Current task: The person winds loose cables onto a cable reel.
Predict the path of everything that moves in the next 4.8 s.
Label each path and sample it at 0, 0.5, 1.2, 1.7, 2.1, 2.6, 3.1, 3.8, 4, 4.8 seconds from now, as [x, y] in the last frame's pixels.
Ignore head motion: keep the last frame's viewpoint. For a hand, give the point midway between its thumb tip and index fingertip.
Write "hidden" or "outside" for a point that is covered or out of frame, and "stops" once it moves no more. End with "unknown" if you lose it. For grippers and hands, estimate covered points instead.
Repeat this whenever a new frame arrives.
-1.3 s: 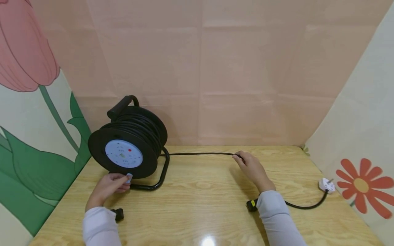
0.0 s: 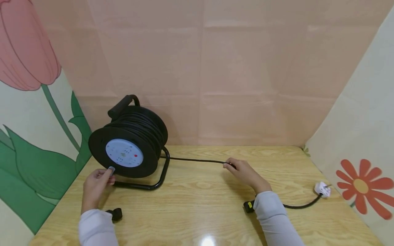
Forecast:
black cable with white plug: [230, 164] [226, 166] [225, 167] [226, 166] [214, 164] [208, 164] [206, 165] [225, 162] [230, 155] [233, 160]
left hand: [122, 171] [116, 166] [107, 157] [105, 155] [100, 149] [100, 145] stops
right hand: [234, 166] [231, 167] [228, 169] [229, 168] [220, 167] [214, 167] [212, 168] [247, 168] [258, 163] [290, 171]

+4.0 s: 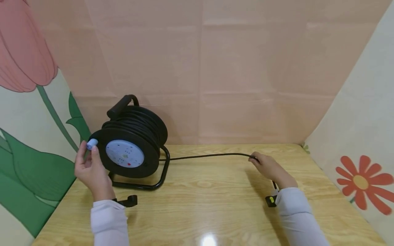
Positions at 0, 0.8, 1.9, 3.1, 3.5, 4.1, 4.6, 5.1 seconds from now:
black cable with white plug: [230, 154] [233, 158] [222, 159] [215, 162] [213, 163] [211, 165] [208, 167] [205, 168]
left hand: [100, 144] [100, 144] [110, 138] [137, 138] [142, 141] [151, 145] [157, 150] [162, 156]
right hand: [259, 162] [290, 169] [278, 164] [266, 165] [264, 167] [257, 171] [252, 173] [246, 174]

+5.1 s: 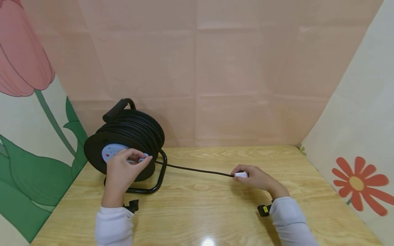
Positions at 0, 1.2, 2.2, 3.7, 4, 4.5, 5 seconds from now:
black cable with white plug: [202, 171] [191, 174] [184, 171] [171, 176] [170, 177] [168, 176] [167, 176]
left hand: [158, 159] [159, 172] [153, 180] [128, 180] [126, 178] [120, 175] [118, 174]
right hand: [243, 177] [224, 179] [210, 169] [189, 175] [186, 174] [182, 173] [195, 172]

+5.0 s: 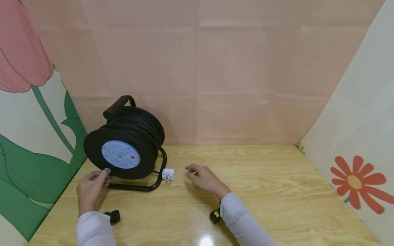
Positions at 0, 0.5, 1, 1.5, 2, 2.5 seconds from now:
black cable with white plug: [167, 174] [165, 165] [157, 163] hidden hidden hidden
left hand: [118, 172] [114, 169] [107, 165] [103, 160] [99, 156] [99, 154]
right hand: [195, 171] [221, 169] [237, 169] [247, 169] unknown

